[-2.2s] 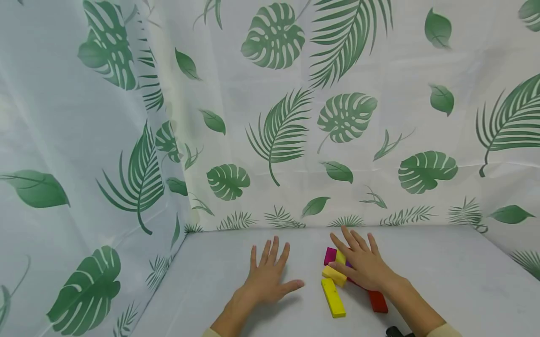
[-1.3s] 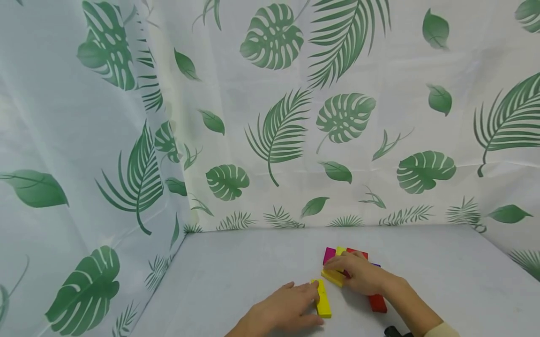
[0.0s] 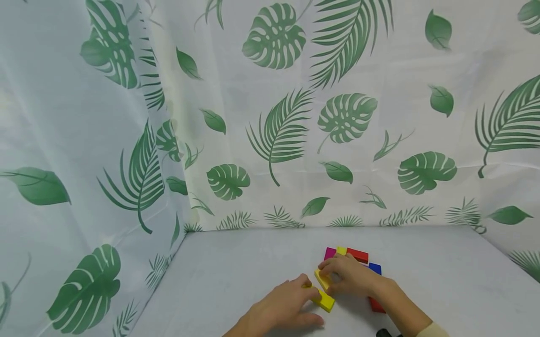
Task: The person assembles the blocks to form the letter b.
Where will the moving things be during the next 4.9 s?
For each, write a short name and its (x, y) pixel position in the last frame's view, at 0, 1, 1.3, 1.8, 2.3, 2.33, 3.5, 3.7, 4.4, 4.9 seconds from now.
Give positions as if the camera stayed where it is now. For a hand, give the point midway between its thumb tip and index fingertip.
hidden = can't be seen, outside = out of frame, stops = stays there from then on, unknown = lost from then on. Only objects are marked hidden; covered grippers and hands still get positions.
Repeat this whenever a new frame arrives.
long yellow block: (322, 299) (302, 303) (299, 303) (294, 306) (294, 305) (294, 306) (294, 310) (294, 312) stops
short pale yellow block: (323, 279) (310, 272) (301, 270) (299, 273) (296, 274) (297, 274) (294, 279) (294, 281) stops
left hand: (332, 312) (313, 312) (313, 313) (307, 308) (308, 307) (308, 307) (306, 313) (306, 316) (306, 320) (306, 321)
right hand: (330, 284) (318, 275) (310, 274) (306, 271) (305, 270) (305, 270) (302, 275) (301, 276) (302, 281) (301, 281)

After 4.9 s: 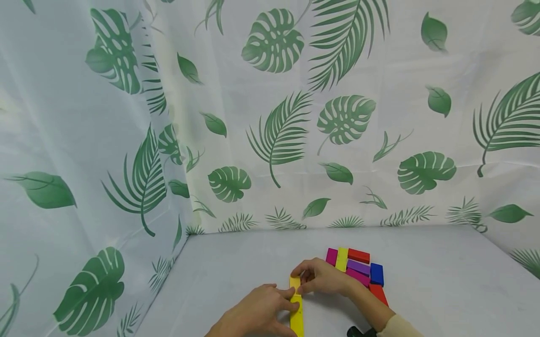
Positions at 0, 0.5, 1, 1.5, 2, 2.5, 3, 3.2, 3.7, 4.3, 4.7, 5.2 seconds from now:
short magenta block: (332, 256) (332, 256) (332, 256) (332, 256) (332, 256) (330, 257) (326, 261) (325, 261) (316, 261) (311, 262) (309, 262) (304, 263)
right hand: (303, 282) (304, 274) (311, 256) (321, 252) (329, 253) (333, 258) (331, 261) (330, 260) (322, 262) (319, 262) (317, 263) (312, 262)

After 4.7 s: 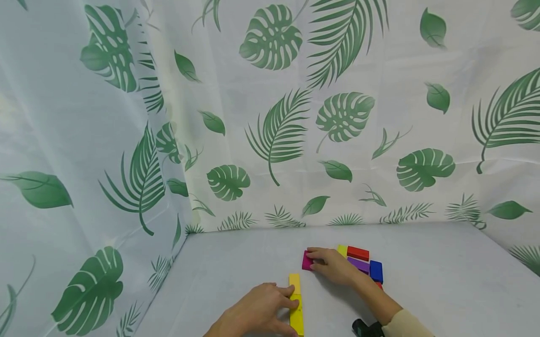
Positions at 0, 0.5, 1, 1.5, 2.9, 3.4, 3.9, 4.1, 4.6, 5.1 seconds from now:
short magenta block: (308, 260) (303, 261) (300, 262) hidden (294, 264) stops

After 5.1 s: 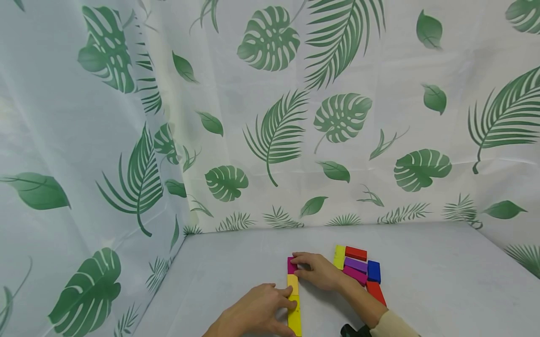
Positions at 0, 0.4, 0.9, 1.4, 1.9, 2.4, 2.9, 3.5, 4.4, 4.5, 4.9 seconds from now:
right hand: (300, 267) (300, 267) (300, 265) (311, 251) (319, 250) (326, 249) (330, 251) (339, 255) (342, 259) (341, 260) (337, 260)

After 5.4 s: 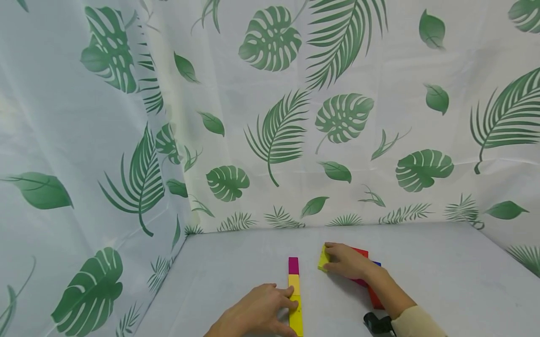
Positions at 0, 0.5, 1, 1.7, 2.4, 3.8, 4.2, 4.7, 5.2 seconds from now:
long yellow block: (324, 257) (320, 256) (315, 254) (307, 249) (302, 247) (297, 246) stops
right hand: (331, 261) (327, 257) (322, 255) (315, 251) (311, 249) (307, 248) stops

